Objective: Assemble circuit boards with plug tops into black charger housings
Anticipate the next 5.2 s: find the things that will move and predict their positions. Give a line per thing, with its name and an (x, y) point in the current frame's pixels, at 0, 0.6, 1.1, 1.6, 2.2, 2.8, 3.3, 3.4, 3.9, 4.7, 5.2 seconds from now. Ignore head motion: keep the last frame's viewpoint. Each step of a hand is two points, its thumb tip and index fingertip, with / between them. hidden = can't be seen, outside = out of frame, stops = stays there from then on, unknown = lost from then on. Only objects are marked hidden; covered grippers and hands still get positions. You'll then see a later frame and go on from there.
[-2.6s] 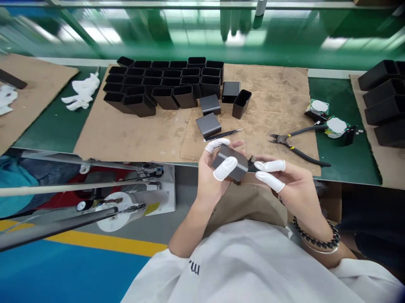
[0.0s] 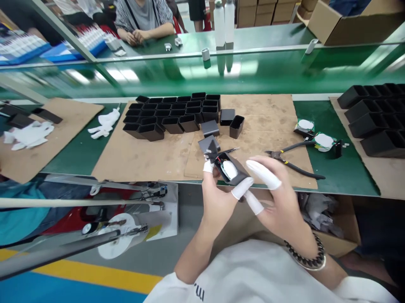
black charger housing with board and plug top: (230, 168) (263, 157) (266, 71) (250, 74) (225, 78) stops
black charger housing: (237, 126) (237, 126) (237, 126) (237, 126) (240, 165) (238, 166) (240, 166) (241, 166) (242, 165) (250, 172) (244, 174)
green circuit board with plug top: (305, 128) (305, 128) (305, 128) (305, 128) (305, 128) (302, 123) (273, 132) (272, 132) (274, 138) (267, 171) (261, 173)
left hand: (252, 175)/(225, 157) (240, 171)/(240, 152) (241, 170)/(241, 157) (241, 170)/(241, 157) (242, 174)/(231, 150) (241, 174)/(230, 154) (241, 174)/(234, 154) (241, 174)/(235, 154) (248, 179)/(239, 154) (264, 189)/(254, 157) (259, 190)/(249, 159)
right hand: (251, 194)/(248, 168) (255, 164)/(258, 152) (262, 80)/(269, 75) (240, 98)/(242, 79) (244, 176)/(229, 142) (293, 125)/(291, 113) (286, 135)/(277, 110) (281, 139)/(269, 120) (268, 150)/(268, 133) (264, 189)/(265, 157) (260, 190)/(261, 160)

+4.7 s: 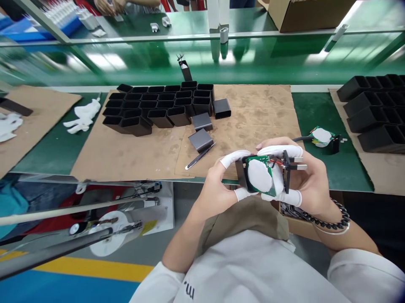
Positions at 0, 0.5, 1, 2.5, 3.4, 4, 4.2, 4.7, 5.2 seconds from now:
black charger housing: (244, 173) (237, 175) (229, 181) (219, 196) (221, 194) (217, 184) (222, 178) (234, 160) (231, 164)
green circuit board with plug top: (263, 174) (256, 177) (246, 182) (231, 199) (225, 195) (227, 184) (231, 174) (237, 155) (235, 156)
left hand: (259, 190)/(249, 155) (253, 191)/(244, 157) (242, 196)/(234, 163) (229, 225)/(226, 179) (225, 218)/(219, 177) (231, 197)/(217, 170) (227, 183)/(222, 165) (226, 176)/(219, 154) (215, 174)/(205, 158)
right hand: (258, 193)/(261, 158) (254, 195)/(256, 161) (242, 199)/(244, 167) (231, 208)/(231, 189) (231, 216)/(242, 163) (232, 193)/(244, 171) (236, 181)/(236, 174) (234, 171)/(233, 159) (236, 171)/(239, 163)

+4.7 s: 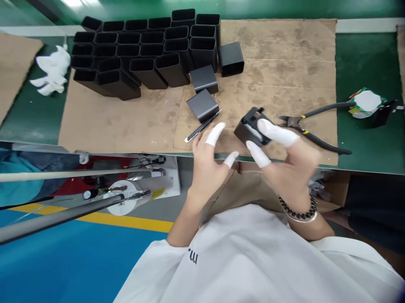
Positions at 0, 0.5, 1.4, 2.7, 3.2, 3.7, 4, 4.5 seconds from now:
black charger housing: (251, 130) (248, 137) (250, 143) hidden outside stops
green circuit board with plug top: (255, 123) (255, 125) hidden hidden outside stops
green circuit board with plug top: hidden outside outside outside outside (295, 48) (282, 77) (286, 70)
left hand: (234, 150)/(227, 124) (221, 148)/(210, 128) (260, 167)/(229, 125) (238, 143)/(245, 125) (240, 144)/(253, 128) (241, 146)/(252, 130) (230, 138)/(234, 122) (214, 112)/(196, 85)
right hand: (246, 146)/(247, 130) (249, 145)/(254, 136) (261, 145)/(239, 149) outside (285, 7)/outside unknown

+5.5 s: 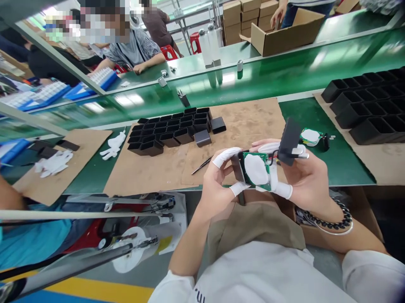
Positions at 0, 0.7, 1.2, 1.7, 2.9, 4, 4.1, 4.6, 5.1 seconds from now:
black charger housing: (239, 167) (224, 194) (223, 194) (223, 193) (221, 193) (223, 190) (223, 190) (223, 188) (230, 162)
green circuit board with plug top: (258, 169) (240, 194) (238, 193) (237, 193) (230, 195) (231, 191) (231, 192) (235, 188) (267, 164)
left hand: (257, 187)/(240, 152) (237, 216)/(224, 180) (235, 211)/(224, 181) (235, 216)/(225, 180) (230, 211)/(222, 181) (230, 196)/(225, 174) (231, 195)/(224, 174) (232, 202)/(226, 175) (233, 177)/(219, 157)
right hand: (255, 182)/(260, 155) (237, 216)/(242, 181) (234, 214)/(242, 180) (234, 212)/(240, 180) (230, 206)/(232, 186) (236, 200)/(229, 181) (235, 200)/(229, 181) (233, 202)/(237, 177) (271, 172)/(268, 164)

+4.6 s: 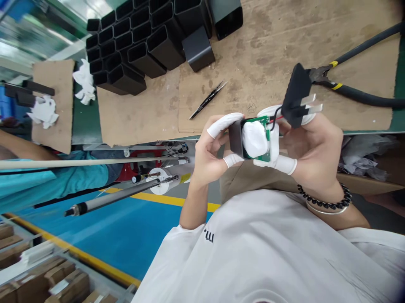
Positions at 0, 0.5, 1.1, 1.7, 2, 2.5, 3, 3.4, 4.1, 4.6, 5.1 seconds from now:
black charger housing: (236, 139) (247, 94) (238, 86) stops
green circuit board with plug top: (257, 139) (352, 81) (338, 94) (325, 99) (332, 95) (328, 102) (352, 88) (335, 100) (274, 122) (239, 113) (246, 114)
left hand: (249, 158)/(242, 117) (251, 120)/(230, 86) (294, 111)/(311, 108) (272, 119)/(293, 121) (279, 114)/(298, 105) (284, 113)/(287, 120) (278, 133)/(270, 133) (292, 122)/(291, 121) (289, 158)/(273, 109) (226, 113)/(247, 93) (272, 132)/(240, 85)
right hand: (250, 158)/(266, 119) (364, 101)/(346, 85) (312, 117)/(339, 90) (295, 118)/(339, 87) (304, 112)/(343, 95) (290, 130)/(350, 88) (309, 120)/(386, 60) (291, 132)/(383, 56) (271, 139)/(283, 113) (306, 143)/(303, 105) unknown

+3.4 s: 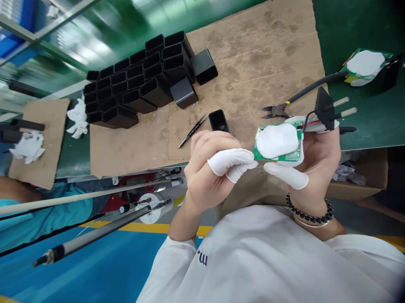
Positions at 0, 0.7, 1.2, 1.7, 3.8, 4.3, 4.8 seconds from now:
green circuit board with plug top: (278, 142) (245, 154) (216, 150) (219, 153) (215, 157) stops
black and yellow cutting pliers: (292, 109) (292, 109) (292, 109) hidden hidden hidden (277, 156)
left hand: (253, 158)/(252, 157) (259, 184)/(245, 141) (203, 152)/(221, 133) (240, 166)/(212, 131) (243, 172)/(207, 135) (241, 161)/(203, 137) (237, 153)/(198, 134)
right hand: (254, 165)/(299, 116) (241, 172)/(252, 145) (275, 166)/(266, 138) unknown

